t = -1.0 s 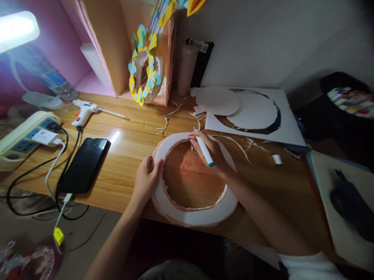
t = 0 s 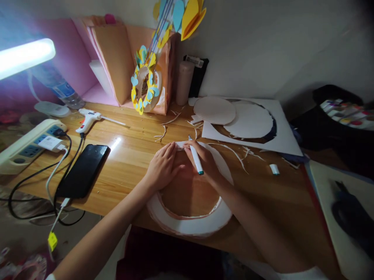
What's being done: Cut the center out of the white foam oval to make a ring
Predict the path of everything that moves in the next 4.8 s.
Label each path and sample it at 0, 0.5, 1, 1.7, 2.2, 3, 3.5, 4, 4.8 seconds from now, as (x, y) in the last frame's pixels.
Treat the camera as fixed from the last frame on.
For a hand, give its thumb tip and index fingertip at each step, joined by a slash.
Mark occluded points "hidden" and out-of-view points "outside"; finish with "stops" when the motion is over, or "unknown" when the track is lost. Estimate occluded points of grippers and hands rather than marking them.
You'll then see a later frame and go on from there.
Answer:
white marker with teal end: (196, 158) (204, 153) (197, 158) (202, 155) (202, 154) (208, 152) (216, 150) (219, 146) (223, 155)
left hand: (185, 166)/(178, 146) (177, 158)/(180, 146) (172, 160)/(178, 146) (174, 159)/(179, 146) (175, 159)/(179, 146) (178, 160)/(181, 146) (180, 160)/(181, 146) stops
right hand: (187, 150)/(183, 145) (190, 151)/(191, 151) (183, 158)/(181, 154) (188, 152)/(190, 153) (188, 151)/(189, 153) (194, 148)/(197, 152) (204, 146)/(206, 151) (205, 140)/(205, 144) (209, 149)/(211, 155)

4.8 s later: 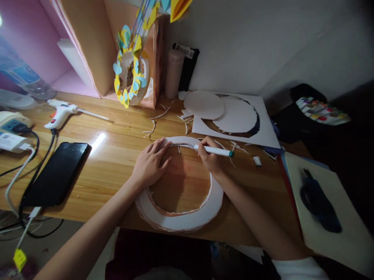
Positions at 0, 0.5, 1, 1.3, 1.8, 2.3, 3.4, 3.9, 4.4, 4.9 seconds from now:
white marker with teal end: (212, 150) (216, 154) (231, 151) (226, 164) (222, 167) (224, 167) (180, 191) (183, 191) (184, 192) (185, 194)
left hand: (172, 157)/(171, 141) (172, 157)/(170, 141) (171, 158)/(171, 141) (172, 157)/(172, 142) (159, 172)/(159, 160) (163, 212)/(152, 174) stops
right hand: (199, 145)/(201, 150) (203, 148)/(205, 154) (215, 140)/(211, 144) (210, 155)/(204, 156) (207, 160)/(201, 162) (207, 160)/(202, 161) (162, 192)/(159, 185) (163, 193)/(161, 189) (164, 196)/(163, 192) (165, 199)/(165, 197)

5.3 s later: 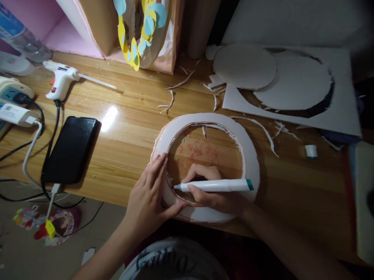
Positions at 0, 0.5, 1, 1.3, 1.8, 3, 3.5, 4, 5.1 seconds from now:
white marker with teal end: (214, 186) (212, 186) (216, 185) (221, 183) (227, 219) (230, 219) (273, 180) (285, 181) hidden
layered white foam ring: (205, 167) (205, 167) (205, 167) (205, 167) (205, 167) (205, 167) (205, 167) (205, 170) (224, 205)
left hand: (182, 199)/(169, 158) (182, 199)/(171, 159) (182, 198)/(170, 158) (182, 198)/(171, 158) (182, 199)/(169, 158) (182, 200)/(168, 158) (182, 199)/(169, 158) (178, 195)/(168, 159) (152, 165)/(160, 170)
right hand: (187, 190)/(186, 188) (187, 187)/(186, 186) (189, 190)/(189, 192) (193, 186)/(192, 186) (213, 226)/(209, 211) (213, 223)/(213, 211) (242, 175)/(268, 167) (258, 168)/(273, 167) unknown

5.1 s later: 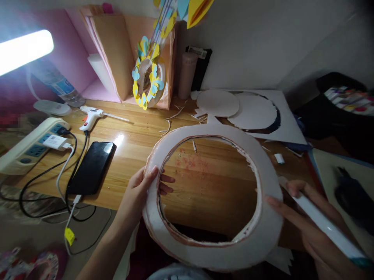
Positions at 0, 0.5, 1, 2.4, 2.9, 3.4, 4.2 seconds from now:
white marker with teal end: hidden (331, 227) (327, 224) (307, 202) (289, 189) (261, 184) (248, 169)
layered white foam ring: (212, 196) (215, 200) (216, 199) (231, 235) (224, 214) (211, 200) (209, 199)
left hand: (159, 167)/(164, 173) (157, 169)/(164, 180) (158, 170)/(164, 180) (151, 207)/(169, 199) (158, 217)/(180, 205) (158, 209)/(181, 200) (160, 211)/(179, 206)

